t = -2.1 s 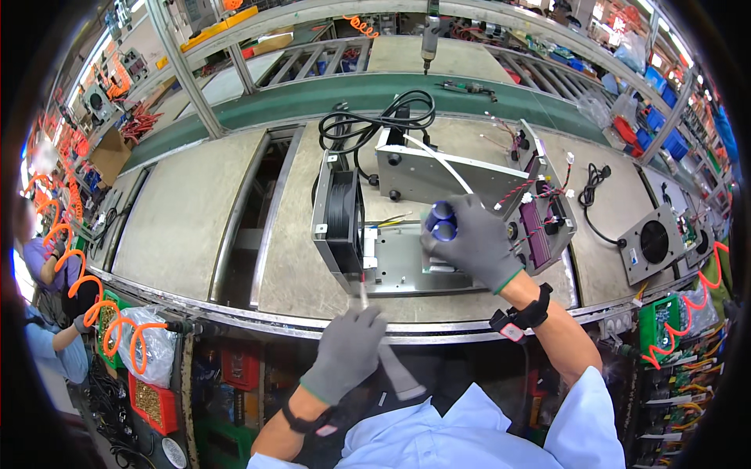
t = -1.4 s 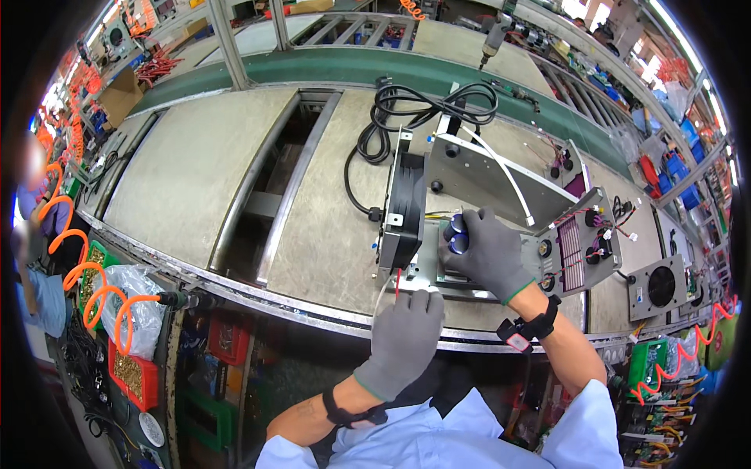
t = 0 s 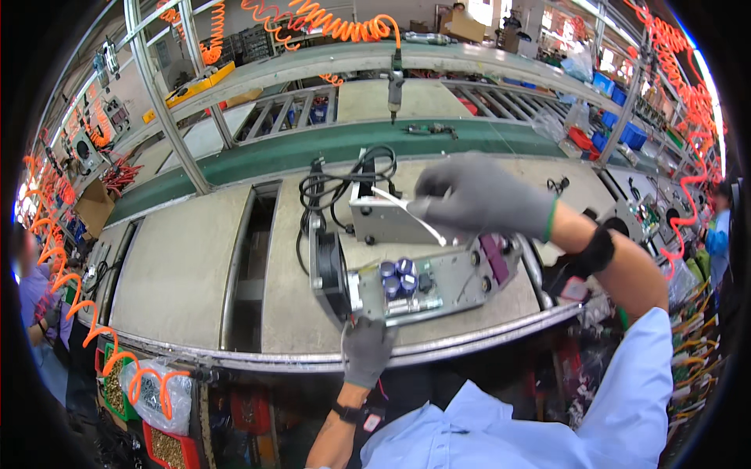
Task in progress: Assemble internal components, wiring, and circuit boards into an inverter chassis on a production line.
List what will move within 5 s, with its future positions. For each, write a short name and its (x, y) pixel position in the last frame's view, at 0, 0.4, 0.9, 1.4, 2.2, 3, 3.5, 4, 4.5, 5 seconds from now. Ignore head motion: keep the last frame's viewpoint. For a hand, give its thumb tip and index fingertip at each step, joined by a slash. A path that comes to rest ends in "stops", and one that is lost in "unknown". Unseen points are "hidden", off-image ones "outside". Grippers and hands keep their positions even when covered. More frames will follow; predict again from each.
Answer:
pneumatic screwdriver with orange hose: (395, 91) (395, 91) (426, 73) (441, 118) (474, 286) (493, 300) (488, 302) (463, 301) (458, 303) (482, 273)
round white dish of screws: outside outside outside outside outside (422, 348) stops
red and white lead wires: (347, 332) (344, 355) (351, 375) (341, 359) stops
left hand: (394, 329)/(382, 330) (393, 345)/(382, 339) (403, 347)/(393, 338) (295, 414)/(283, 410) outside (432, 361)/(412, 336) (435, 359)/(418, 334) unknown
right hand: (421, 211)/(432, 197) (417, 94)/(433, 95) (410, 81)/(413, 83) (504, 162)/(503, 142) (445, 305)/(446, 286) (456, 316)/(461, 299) (453, 317)/(458, 296) (427, 318)/(430, 295) (421, 319)/(424, 302) (443, 287)/(448, 262)

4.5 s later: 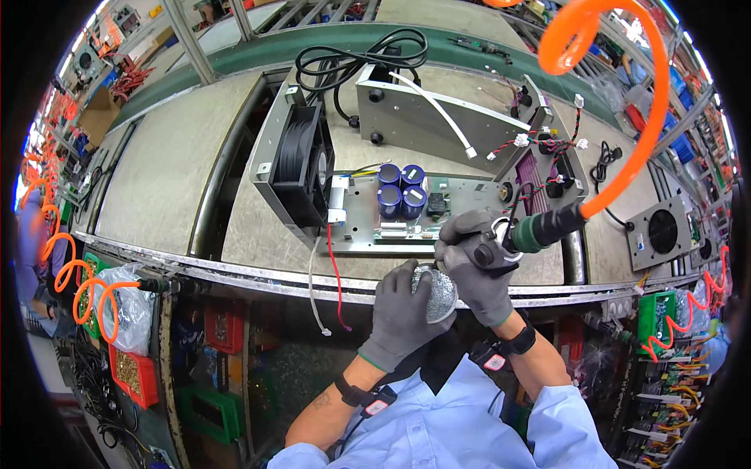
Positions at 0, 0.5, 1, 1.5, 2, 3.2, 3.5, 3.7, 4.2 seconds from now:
pneumatic screwdriver with orange hose: (502, 242) (550, 208) (518, 182) (517, 234) (514, 242) (540, 173) (508, 106) (495, 105) (483, 103)
right hand: (444, 253)/(454, 228) (485, 213)/(500, 181) (469, 192)/(476, 173) (456, 241)/(468, 217) (454, 247)/(467, 220) (471, 190)/(483, 161) (465, 116)/(475, 106) (454, 117)/(462, 106) (451, 112)/(458, 105)

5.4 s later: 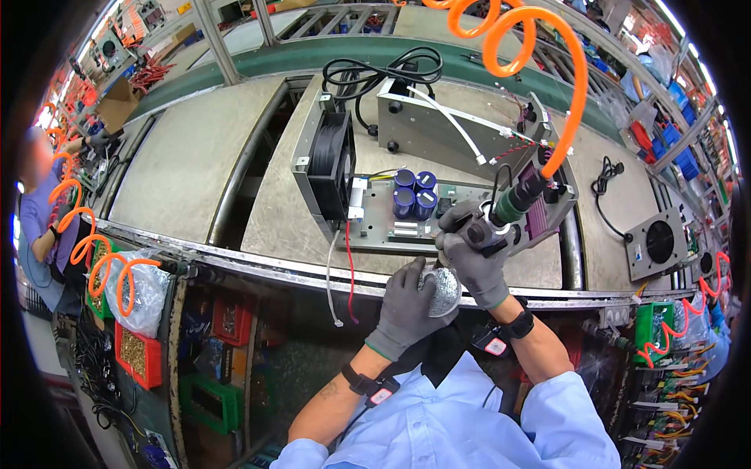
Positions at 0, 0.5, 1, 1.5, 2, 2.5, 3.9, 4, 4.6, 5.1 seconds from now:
pneumatic screwdriver with orange hose: (490, 225) (488, 224) (442, 166) (417, 166) (473, 201) (483, 224) (421, 97) (462, 72) (521, 14) (473, 15)
left hand: (450, 306)/(433, 277) (453, 307)/(433, 271) (449, 311)/(434, 268) (451, 310)/(435, 271) (450, 308)/(437, 272) (452, 308)/(439, 273) (456, 308)/(438, 268) (455, 309)/(437, 268) (452, 315)/(438, 270) (451, 334)/(440, 284)
right hand: (444, 239)/(449, 217) (445, 240)/(451, 230) (395, 189)/(402, 170) (383, 185)/(388, 170) (422, 217)/(428, 200) (440, 238)/(444, 218) (390, 111)/(396, 103) (418, 103)/(422, 87) (503, 8)/(506, 9) (459, 12)/(466, 15)

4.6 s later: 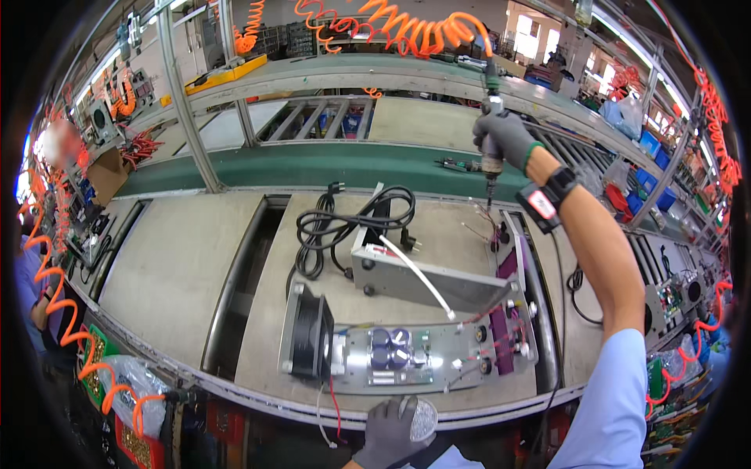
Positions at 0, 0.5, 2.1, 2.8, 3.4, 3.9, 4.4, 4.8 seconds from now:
pneumatic screwdriver with orange hose: (493, 129) (447, 123) (437, 123) stops
round white dish of screws: (420, 419) (425, 425) hidden outside stops
yellow-green ground wire: hidden hidden hidden hidden (363, 318) (378, 320) (380, 321) (383, 324)
brown power wire: hidden hidden hidden hidden (363, 311) (378, 312) (383, 312) (387, 312)
left hand: (431, 433)/(415, 399) (432, 447)/(418, 408) outside (384, 403)/(377, 382) (382, 400)/(375, 381) (377, 403)/(376, 388) (318, 320)/(323, 309) (324, 319)/(328, 312)
right hand: (475, 125)/(478, 124) (431, 121)/(438, 122) (368, 329)/(356, 312) (371, 316)/(368, 311) (382, 301)/(388, 298) (398, 305)/(400, 301) (399, 306)/(408, 306) (406, 306)/(414, 306)

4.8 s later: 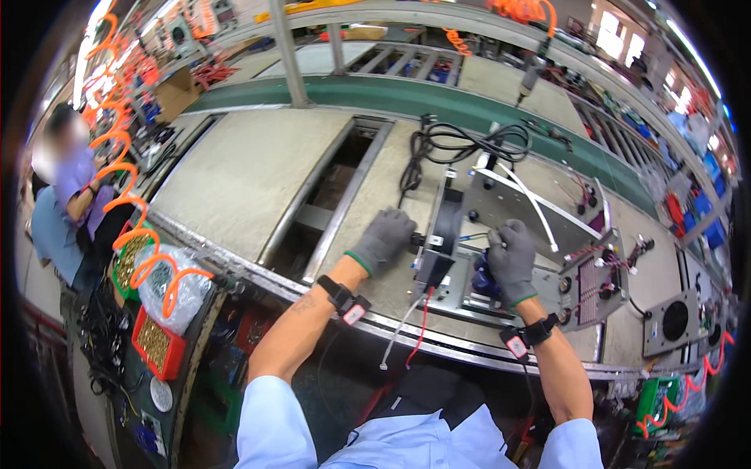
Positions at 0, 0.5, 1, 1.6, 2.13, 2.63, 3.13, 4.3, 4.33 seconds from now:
black power cord: (410, 178) (392, 191) (458, 198) stops
yellow-green ground wire: (474, 237) (481, 235) (491, 250) (472, 278) (467, 276) (464, 269) (461, 233) (484, 252) (488, 254)
brown power wire: (471, 235) (477, 235) (469, 248) (463, 280) (458, 281) (455, 273) (463, 282) (458, 311) (458, 311)
left hand: (402, 235)/(407, 229) (392, 242)/(393, 238) (371, 256)/(371, 242) (456, 292)/(461, 296) (459, 292)/(457, 288) (453, 274)/(461, 277) (462, 283)/(468, 293) (459, 330)/(463, 337) (458, 331)/(463, 337)
right hand: (491, 232)/(497, 235) (503, 228)/(505, 229) (511, 256)/(509, 255) (476, 288)/(478, 290) (473, 267)/(466, 253) (473, 268)/(464, 266) (470, 226)/(472, 225) (481, 207)/(491, 212) (484, 213)/(492, 218)

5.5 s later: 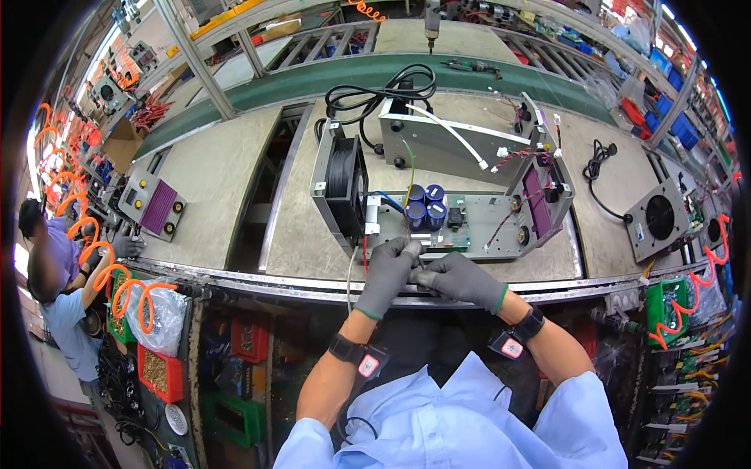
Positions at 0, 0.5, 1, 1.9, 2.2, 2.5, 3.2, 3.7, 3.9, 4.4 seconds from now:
red and white lead wires: (356, 267) (356, 267) (356, 267) (356, 267) (356, 267) (356, 267) (356, 267) (356, 267) (356, 267) (368, 291)
yellow-green ground wire: (412, 174) (412, 174) (412, 174) (412, 174) (412, 174) (412, 174) (412, 174) (399, 186) (406, 191) (419, 175)
brown power wire: (417, 258) (416, 237) (424, 229) (430, 234) (427, 230) (424, 227) (419, 229) (391, 210) stops
left hand: (415, 242)/(418, 245) (406, 248)/(411, 235) (408, 237)/(408, 230) (415, 240)/(414, 234) (410, 240)/(412, 235) (407, 239)/(409, 231) (403, 236)/(404, 228) (400, 243)/(401, 222) (399, 243)/(400, 228) (365, 283)/(362, 279)
right hand: (417, 278)/(422, 286) (446, 254)/(446, 249) (440, 238)/(439, 231) (447, 243)/(452, 240) (439, 242)/(443, 237) (436, 242)/(440, 238) (433, 238)/(439, 236) (397, 171)/(397, 165) (412, 175)/(414, 170) (400, 270)/(404, 264)

